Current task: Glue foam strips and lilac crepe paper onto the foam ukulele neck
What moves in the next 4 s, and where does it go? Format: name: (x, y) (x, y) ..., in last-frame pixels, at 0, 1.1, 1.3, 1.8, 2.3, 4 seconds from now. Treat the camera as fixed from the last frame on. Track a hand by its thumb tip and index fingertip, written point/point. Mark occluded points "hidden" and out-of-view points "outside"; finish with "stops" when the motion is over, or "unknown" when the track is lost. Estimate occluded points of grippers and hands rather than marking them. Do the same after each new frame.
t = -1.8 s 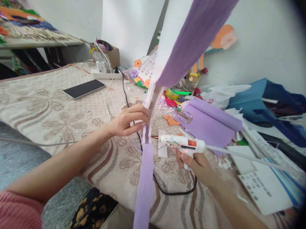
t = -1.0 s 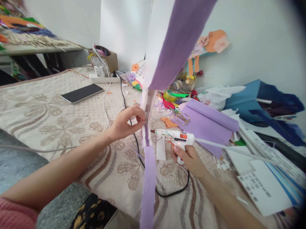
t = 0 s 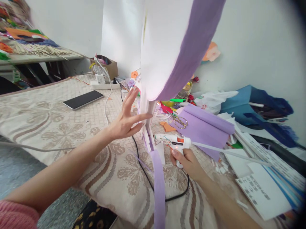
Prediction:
white foam ukulele with lilac sides: (160, 73) (170, 57) (178, 57) (178, 62) (180, 62) (182, 63)
white hot glue gun: (176, 142) (223, 200) (192, 166) (191, 159) (188, 156) hidden
lilac crepe paper strip: (159, 188) (193, 143) (202, 154) hidden hidden hidden
left hand: (143, 122)/(153, 118) (164, 118)/(166, 114) (165, 117)/(170, 117) (163, 117)/(170, 119) (161, 116)/(169, 119) (164, 118)/(170, 116)
right hand: (172, 148)/(175, 165) (197, 199)/(197, 201) (181, 174)/(181, 174) (182, 166)/(181, 158) (179, 163)/(178, 163) unknown

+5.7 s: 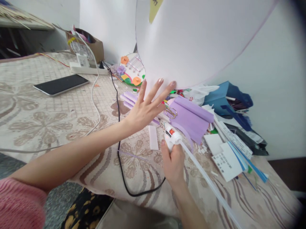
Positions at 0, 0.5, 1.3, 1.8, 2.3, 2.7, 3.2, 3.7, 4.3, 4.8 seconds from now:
white foam ukulele with lilac sides: (184, 54) (183, 51) (183, 52) (180, 52) (181, 51) (182, 50) (172, 49) (163, 48) (167, 58) (163, 63)
white hot glue gun: (172, 135) (168, 132) (184, 145) (186, 148) (184, 143) (184, 149) (201, 159) (226, 197) (192, 140) (178, 140)
lilac crepe paper strip: hidden hidden hidden hidden hidden hidden hidden (182, 145) (157, 173) (151, 172)
left hand: (163, 110)/(168, 106) (159, 106)/(166, 106) (162, 108)/(168, 105) (158, 105)/(164, 106) (160, 108)/(166, 107) (159, 108)/(166, 106) (156, 108)/(162, 105) (153, 111)/(157, 97) (142, 111)/(145, 108) (138, 110)/(151, 110)
right hand: (165, 141)/(164, 138) (161, 140)/(162, 133) (175, 149)/(174, 150) (175, 154)/(175, 149) (176, 149)/(174, 147) (175, 154)/(174, 151) (188, 166)/(185, 174) (204, 193)/(198, 201) (187, 149)/(193, 159) (174, 147)/(171, 154)

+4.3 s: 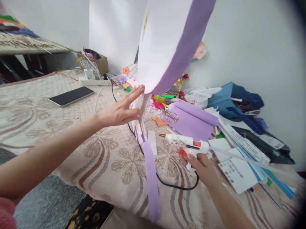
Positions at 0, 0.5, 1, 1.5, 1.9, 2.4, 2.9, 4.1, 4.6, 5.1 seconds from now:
white foam ukulele with lilac sides: (158, 67) (153, 72) (151, 76) (151, 76) (146, 77) (141, 79) (139, 79) (151, 73) (150, 70) (149, 70)
white hot glue gun: (189, 144) (173, 144) (171, 142) (167, 134) (165, 128) (164, 125) (163, 125) (174, 130) stops
lilac crepe paper strip: (152, 179) (143, 178) (140, 174) (141, 170) (141, 164) (142, 164) (142, 162) (141, 177) (139, 182) (138, 179)
left hand: (138, 117)/(141, 114) (134, 116)/(145, 115) (135, 118)/(142, 111) (133, 116)/(141, 113) (132, 116)/(142, 114) (133, 117)/(141, 116) (134, 116)/(143, 115) (134, 113)/(147, 112) stops
right hand: (184, 154)/(192, 166) (170, 152)/(168, 159) (168, 151)/(162, 153) (165, 142)/(158, 142) (162, 136)/(157, 136) (162, 132)/(167, 141) (161, 133)/(167, 141) (172, 141)/(173, 134) stops

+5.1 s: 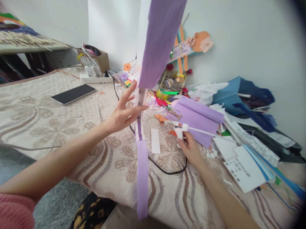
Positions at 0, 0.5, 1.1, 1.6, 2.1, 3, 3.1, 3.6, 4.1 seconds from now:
white foam ukulele with lilac sides: (152, 64) (153, 63) (155, 63) (154, 62) (152, 66) (156, 68) (157, 68) (156, 68) (154, 68)
lilac crepe paper strip: (142, 178) (142, 181) (141, 181) (140, 179) (144, 177) (140, 101) (141, 101) (138, 100) (136, 116)
right hand: (177, 138)/(178, 133) (175, 136)/(175, 132) (177, 137)/(179, 130) (159, 156)/(147, 155) (153, 151)/(141, 150) (149, 147)/(138, 140) (148, 147)/(138, 140) (146, 148)/(136, 139) (146, 146)/(136, 136)

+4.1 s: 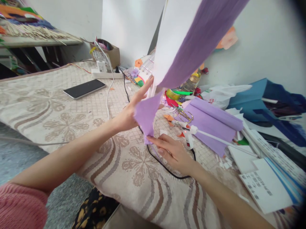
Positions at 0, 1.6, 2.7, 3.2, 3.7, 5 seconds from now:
white foam ukulele with lilac sides: (175, 64) (172, 63) (166, 66) (168, 66) (169, 65) (171, 65)
lilac crepe paper strip: (147, 116) (134, 177) (132, 184) stops
right hand: (158, 150)/(146, 138) (187, 219)/(178, 228) (191, 148)/(173, 149) (179, 156)/(173, 140) (189, 145)/(187, 167) (193, 140)/(176, 139)

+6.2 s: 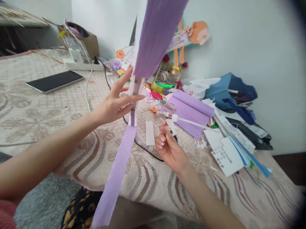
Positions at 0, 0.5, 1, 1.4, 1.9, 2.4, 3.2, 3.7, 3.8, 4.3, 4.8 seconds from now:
white foam ukulele with lilac sides: (149, 54) (149, 54) (149, 54) (149, 55) (149, 54) (151, 51) (151, 47) (151, 50) stops
short white foam strip: (150, 133) (150, 133) (150, 133) (150, 133) (150, 133) (149, 133) (149, 143) (144, 134) (145, 133) (144, 132) (143, 130)
lilac crepe paper strip: (118, 173) (118, 173) (118, 174) (118, 173) (118, 173) (118, 172) (117, 172) (120, 170) (125, 167) (126, 160) (143, 157)
right hand: (165, 133)/(162, 130) (164, 133)/(163, 128) (164, 134)/(163, 136) (164, 135)/(163, 129) (166, 131)/(161, 127) (150, 141)/(151, 132) (157, 150)/(146, 139) (152, 140)/(141, 129) (151, 139)/(141, 128) (149, 139)/(141, 126) (148, 133)/(141, 126)

